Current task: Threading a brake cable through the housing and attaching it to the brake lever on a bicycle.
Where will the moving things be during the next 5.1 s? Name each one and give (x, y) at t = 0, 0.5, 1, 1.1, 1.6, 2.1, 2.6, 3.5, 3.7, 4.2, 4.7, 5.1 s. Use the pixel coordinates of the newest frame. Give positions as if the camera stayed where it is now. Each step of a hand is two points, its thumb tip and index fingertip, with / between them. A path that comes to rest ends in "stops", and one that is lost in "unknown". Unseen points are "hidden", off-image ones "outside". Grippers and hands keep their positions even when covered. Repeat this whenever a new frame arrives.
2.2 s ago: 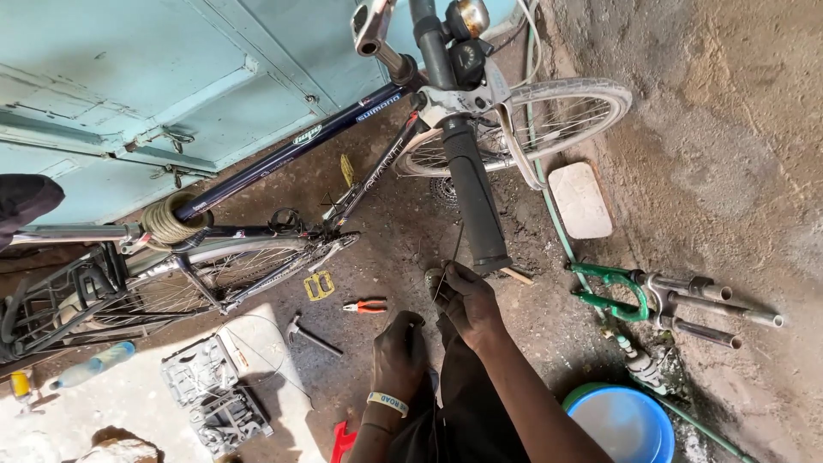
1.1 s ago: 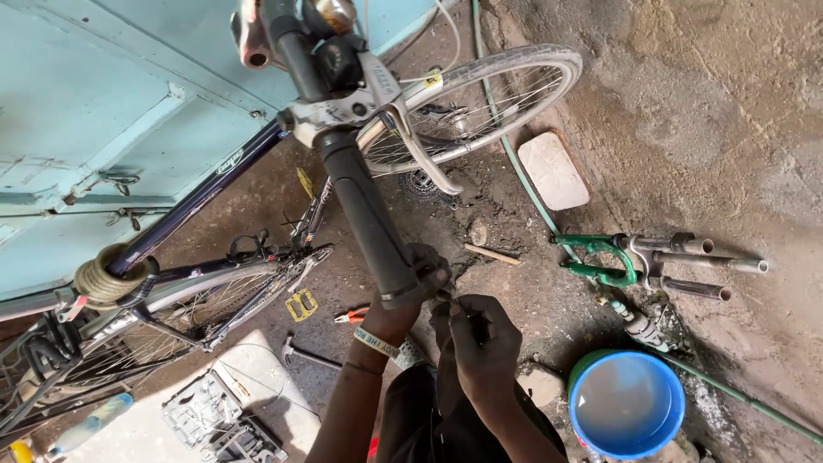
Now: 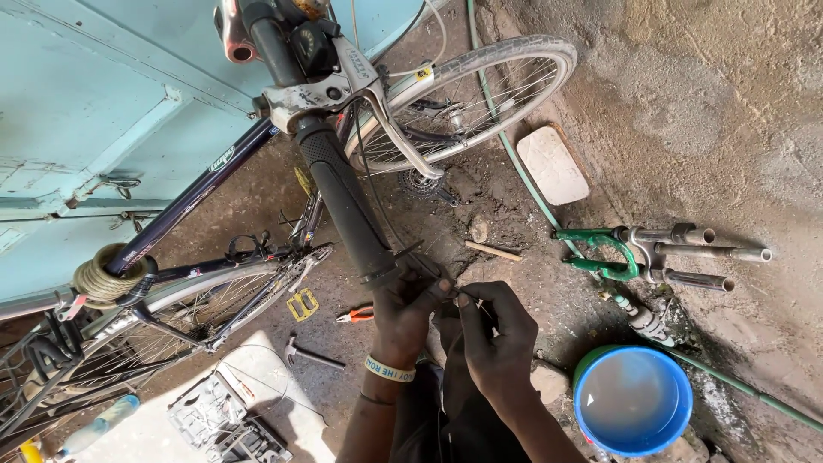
thin steel brake cable: (455, 291) (436, 284) (436, 289) (436, 291) (463, 292) (482, 311) (481, 316) (449, 334) (450, 331) (454, 335) (461, 331) (471, 321)
black cable housing: (473, 301) (456, 295) (456, 297) (457, 298) (488, 295) (510, 313) (512, 322) (479, 342) (481, 336) (483, 335) (492, 329) (502, 317)
left hand: (449, 280)/(441, 279) (425, 279)/(412, 272) (427, 283)/(414, 270) (426, 283)/(414, 272) (450, 290)/(459, 290) (473, 309)/(476, 313) (471, 321)/(472, 322) (439, 351)/(442, 346) (438, 334)/(441, 338) (425, 326)/(444, 336) (432, 326)/(450, 328) (439, 315)/(457, 321)
right hand: (467, 297)/(461, 297) (450, 304)/(445, 283) (451, 301)/(451, 302) (451, 300)/(451, 304) (478, 301)/(474, 303) (498, 315)/(492, 308) (495, 324)/(498, 316) (464, 343)/(467, 333) (467, 338)/(468, 328) (472, 338)/(470, 332) (482, 332)/(483, 343) (491, 323)/(480, 323)

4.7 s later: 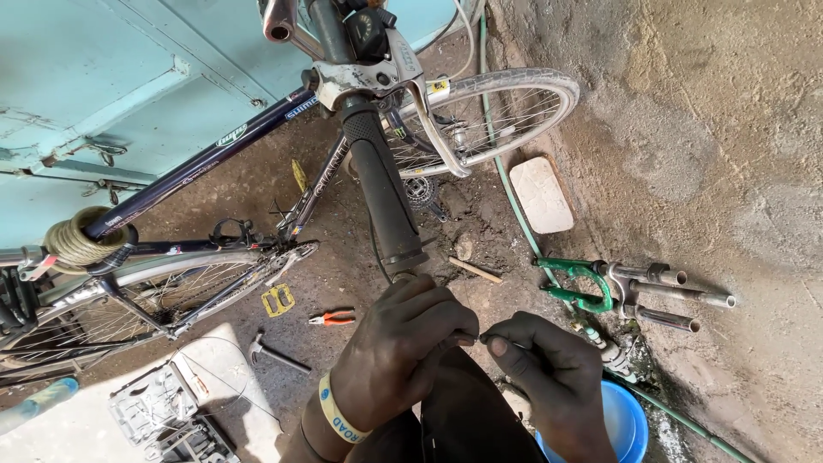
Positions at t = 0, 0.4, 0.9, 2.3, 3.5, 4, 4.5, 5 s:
thin steel brake cable: (476, 338) (486, 330) (495, 313) (420, 359) outside outside outside outside
black cable housing: (502, 341) (512, 330) (532, 322) (564, 449) outside outside outside outside
left hand: (457, 329)/(471, 333) (461, 319)/(478, 327) (477, 305)/(477, 314) (361, 325)/(362, 312) outside outside outside outside
right hand: (492, 343)/(491, 354) (500, 336)/(489, 334) (519, 325)/(515, 318) (529, 444)/(530, 451) outside outside outside outside

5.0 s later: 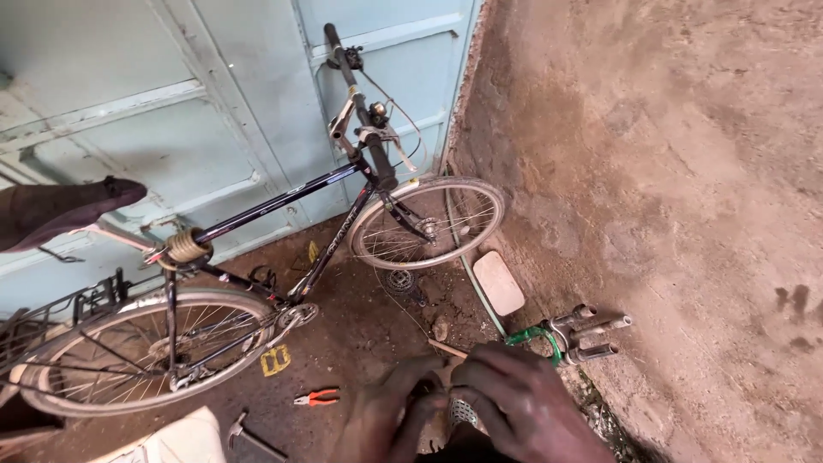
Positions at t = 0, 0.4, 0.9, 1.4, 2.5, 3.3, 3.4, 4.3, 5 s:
thin steel brake cable: (449, 390) (432, 399) (406, 368) (417, 394) (420, 401) (424, 381) (425, 379) (416, 391) (412, 394)
black cable housing: (472, 371) (461, 376) (445, 383) (444, 372) (434, 405) (437, 380) (438, 375) (430, 385) (433, 392)
left hand: (434, 392)/(440, 361) (406, 414)/(419, 387) (391, 387)/(408, 378) (414, 395)/(417, 402) (418, 404)/(421, 407) (421, 394)/(430, 363) (420, 399)/(430, 365) (409, 398)/(416, 390) (404, 401)/(404, 399)
right hand: (457, 382)/(459, 383) (461, 382)/(461, 385) (435, 391)/(434, 385) (445, 380)/(437, 361) (420, 413)/(420, 398) (429, 384)/(427, 375) (432, 377)/(432, 372) (434, 384)/(431, 401) (424, 400)/(427, 390)

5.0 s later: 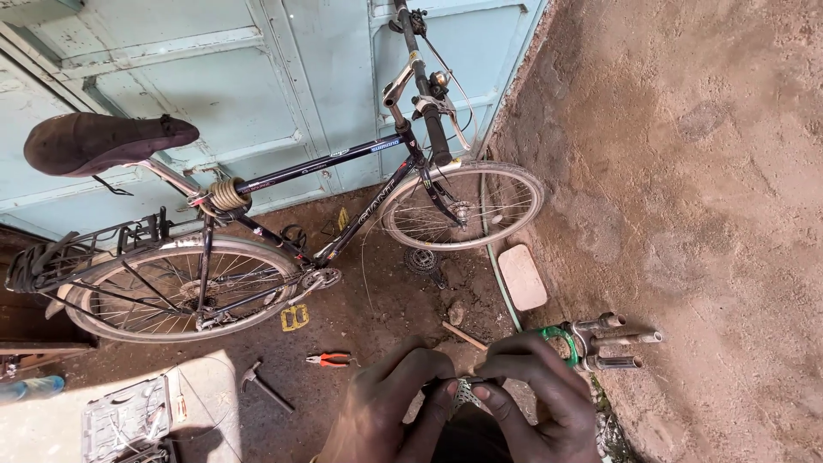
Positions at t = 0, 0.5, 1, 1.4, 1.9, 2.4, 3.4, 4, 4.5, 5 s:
thin steel brake cable: (462, 378) (465, 385) (464, 379) (459, 376) (431, 364) (459, 398) (453, 382) (463, 388) stops
black cable housing: (482, 379) (484, 394) (484, 380) (477, 379) (486, 373) (473, 401) (480, 388) (481, 392) (481, 392) hidden
left hand: (455, 384)/(452, 382) (456, 393)/(458, 387) (454, 390)/(456, 385) (449, 377)/(456, 389) (416, 375)/(420, 379) (454, 403)/(454, 405) (442, 390)/(443, 402) (454, 390)/(449, 397) (461, 388)/(455, 393) (453, 391)/(453, 398)
right hand: (473, 386)/(475, 375) (476, 391)/(477, 394) (475, 387)/(469, 375) (465, 373)/(464, 375) (479, 379)/(488, 365) (469, 410)/(466, 387) (478, 390)/(469, 390) (475, 393)/(468, 394) (472, 393)/(467, 390) (467, 393)/(466, 397)

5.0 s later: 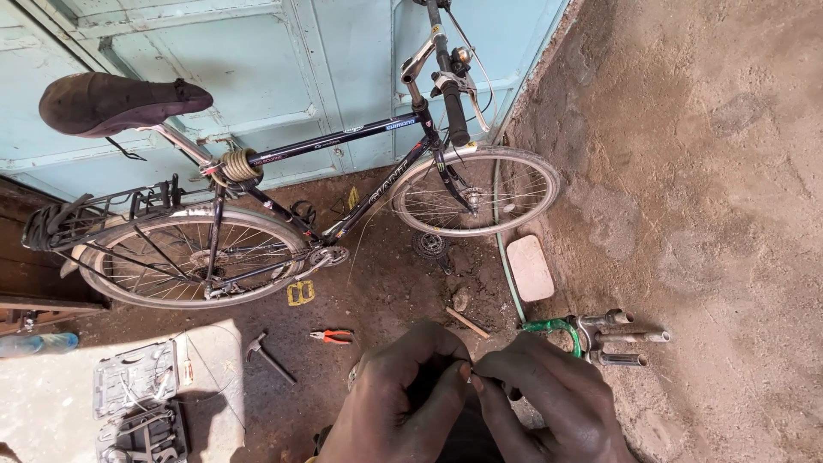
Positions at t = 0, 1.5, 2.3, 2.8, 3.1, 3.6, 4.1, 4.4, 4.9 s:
thin steel brake cable: (471, 369) (464, 371) (464, 367) (462, 364) (461, 359) (440, 361) (451, 360) (458, 364) (463, 365)
left hand: (463, 371)/(462, 378) (453, 373)/(457, 379) (456, 367)/(456, 380) (454, 363)/(458, 372) (454, 372)/(460, 358) (439, 363)/(437, 367) (442, 362)/(444, 361) (449, 366)/(449, 367) (457, 363)/(458, 371)
right hand: (479, 374)/(477, 378) (459, 379)/(463, 373) (462, 374)/(465, 380) (466, 370)/(477, 361) (465, 366)/(468, 364) (477, 371)/(484, 356) (472, 375)/(486, 362) (473, 382)/(490, 357) (459, 381)/(473, 363)

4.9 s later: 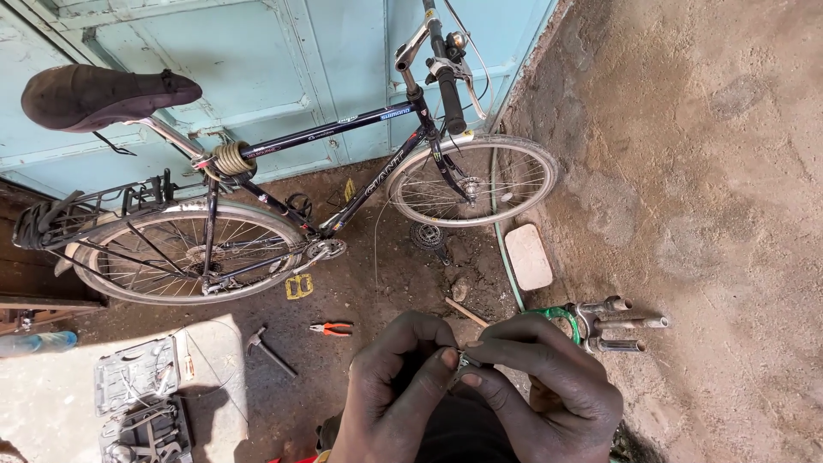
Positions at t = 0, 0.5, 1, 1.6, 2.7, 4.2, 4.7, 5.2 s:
thin steel brake cable: (460, 354) (459, 348) (466, 353) (462, 365) (466, 370) (463, 368) (459, 368) (466, 366)
left hand: (455, 353)/(456, 360) (455, 361)/(460, 350) (464, 363)/(465, 350) (439, 375)/(461, 359) (435, 375)/(465, 363) (429, 372)/(466, 354) (430, 367)/(458, 363) (436, 360)/(466, 359)
right hand: (457, 371)/(471, 352) (472, 358)/(471, 344) (478, 361)/(476, 354) (484, 369)/(480, 361) (484, 370)/(480, 389) (478, 367)/(481, 395) (468, 372)/(472, 374) (463, 387)/(469, 354)

